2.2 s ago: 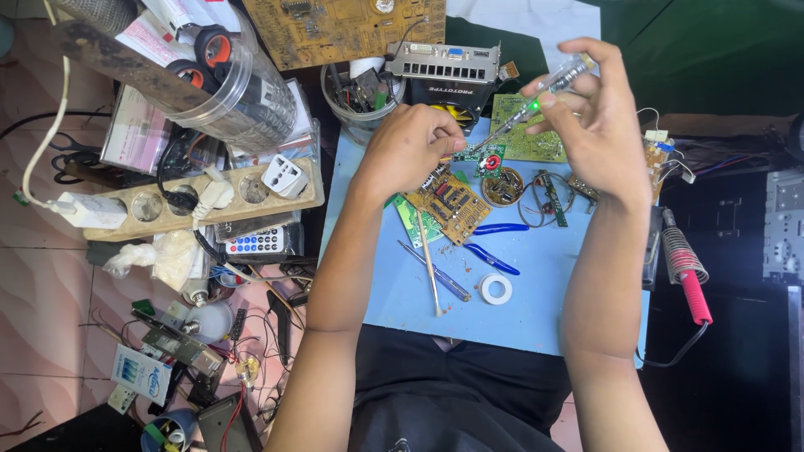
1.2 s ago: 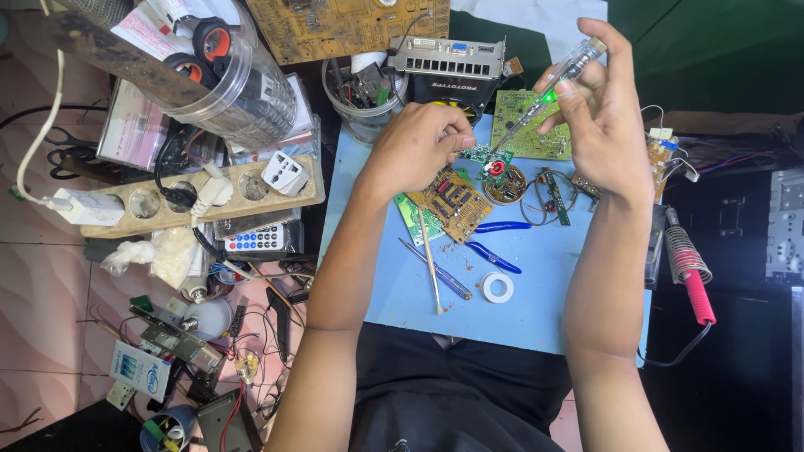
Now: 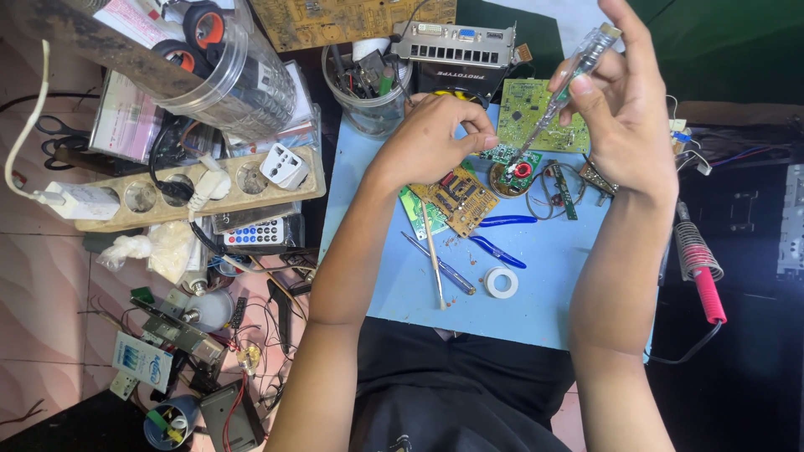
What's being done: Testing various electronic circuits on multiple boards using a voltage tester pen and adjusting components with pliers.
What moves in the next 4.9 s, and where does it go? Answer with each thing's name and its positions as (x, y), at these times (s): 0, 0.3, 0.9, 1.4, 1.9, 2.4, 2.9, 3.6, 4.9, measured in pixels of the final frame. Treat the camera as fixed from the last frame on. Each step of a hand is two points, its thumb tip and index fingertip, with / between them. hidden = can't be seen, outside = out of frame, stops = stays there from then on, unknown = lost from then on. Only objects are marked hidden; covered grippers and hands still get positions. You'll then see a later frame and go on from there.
clear voltage tester pen: (562, 95) (561, 96) (559, 96) (549, 103) (551, 100) (548, 106) (545, 108) (542, 107) (529, 117)
small green circuit board with red coil: (513, 162) (512, 160) (510, 162) (507, 170) (510, 170) (510, 177) (509, 179) (508, 185) (508, 189)
left hand: (497, 137)/(492, 149) (496, 136)/(491, 151) (496, 137)/(490, 150) (497, 145)/(491, 155) (499, 146)/(493, 153) (503, 151)/(496, 161) (504, 151)/(497, 161) (500, 156)/(495, 167) (501, 163)/(497, 166)
right hand: (574, 77)/(604, 2) (570, 79)/(599, 5) (567, 86)/(594, 10) (557, 89)/(593, 2) (559, 91)/(592, 1) (556, 92)/(583, 7) (552, 94)/(576, 8) (549, 96)/(574, 10) (533, 101)/(540, 26)

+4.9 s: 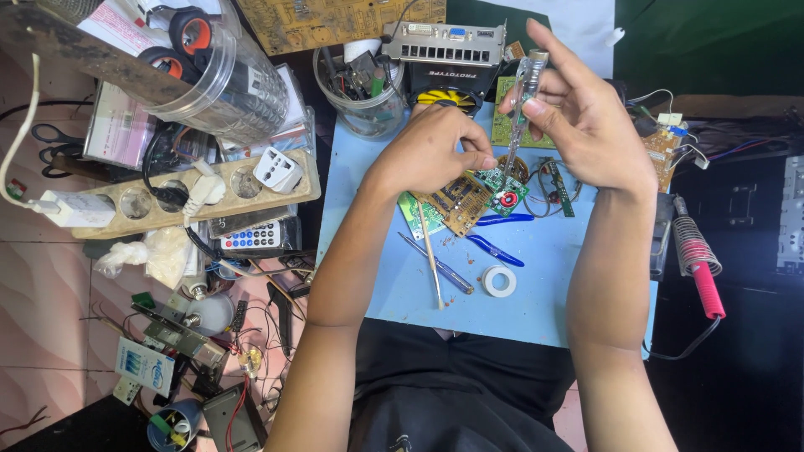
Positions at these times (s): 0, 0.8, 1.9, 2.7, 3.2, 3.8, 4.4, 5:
clear voltage tester pen: (521, 116) (518, 118) (528, 105) (547, 88) (548, 87) (531, 92) stops
small green circuit board with red coil: (502, 188) (505, 193) (502, 187) (512, 161) (511, 170) (508, 174) stops
left hand: (496, 162)/(491, 165) (502, 169)/(497, 171) (496, 166)/(491, 169) (489, 144)/(494, 157) (489, 167)/(485, 136) (489, 163)/(483, 128) (489, 164)/(482, 134) (489, 170)/(484, 137)
right hand: (525, 100)/(530, 24) (520, 106)/(519, 31) (534, 92)/(543, 17) (558, 70)/(580, 4) (560, 67)/(585, 2) (541, 77)/(559, 13) stops

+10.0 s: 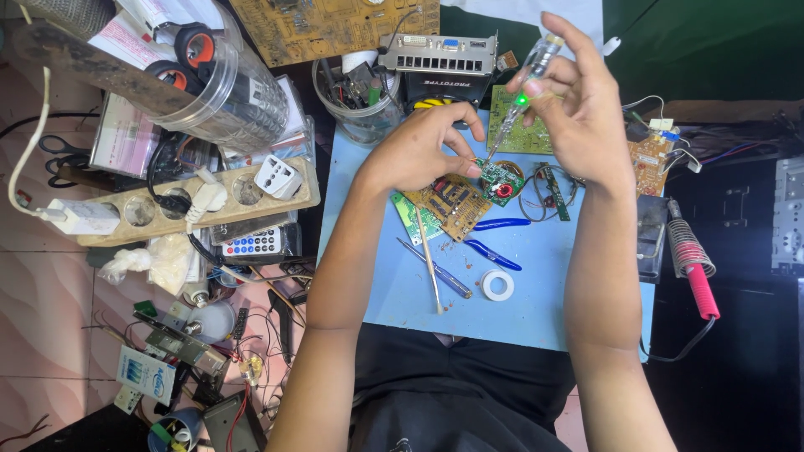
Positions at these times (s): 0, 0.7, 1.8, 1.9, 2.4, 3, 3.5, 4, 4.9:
clear voltage tester pen: (521, 99) (534, 98) (531, 102) (530, 103) (529, 103) (529, 103) (533, 101) (540, 97) (544, 92)
small green circuit board with red coil: (499, 181) (494, 176) (493, 176) (492, 176) (493, 177) (492, 177) (496, 161) (500, 153) (501, 146)
left hand: (482, 176)/(479, 144) (476, 171)/(476, 156) (476, 167)/(474, 157) (476, 167)/(474, 157) (476, 170)/(474, 159) (476, 168)/(474, 160) (479, 151)/(483, 143) (482, 144)/(485, 135) (482, 138)/(484, 124)
right hand: (526, 85)/(541, 22) (540, 79)/(554, 16) (535, 82)/(549, 19) (534, 84)/(547, 18) (531, 82)/(548, 20) (534, 84)/(550, 19) (537, 81)/(555, 17) (545, 78)/(561, 21) (546, 73)/(569, 21)

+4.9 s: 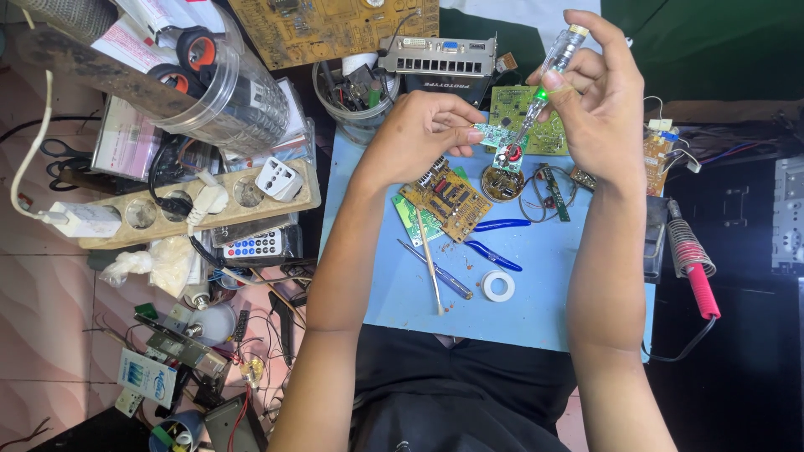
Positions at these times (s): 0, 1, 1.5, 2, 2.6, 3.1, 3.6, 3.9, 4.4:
clear voltage tester pen: (544, 90) (550, 93) (539, 96) (552, 90) (560, 88) (563, 91) (569, 85) (566, 82) (547, 94)
small green circuit board with red coil: (501, 144) (499, 139) (495, 140) (495, 132) (497, 130) (497, 127) (499, 128) (498, 127) (493, 131)
left hand: (482, 136)/(484, 123) (478, 132)/(482, 120) (475, 135)/(477, 125) (473, 125)/(474, 115) (475, 125)/(476, 112) (474, 121)/(475, 111) (477, 124)/(475, 114) (476, 124)/(475, 113) (472, 129)/(471, 117)
right hand: (545, 71)/(568, 19) (553, 71)/(573, 20) (545, 78)/(561, 25) (561, 70)/(586, 16) (560, 65)/(601, 13) (564, 66)/(602, 25) (563, 58)/(614, 23) (558, 60)/(612, 23) (546, 68)/(577, 27)

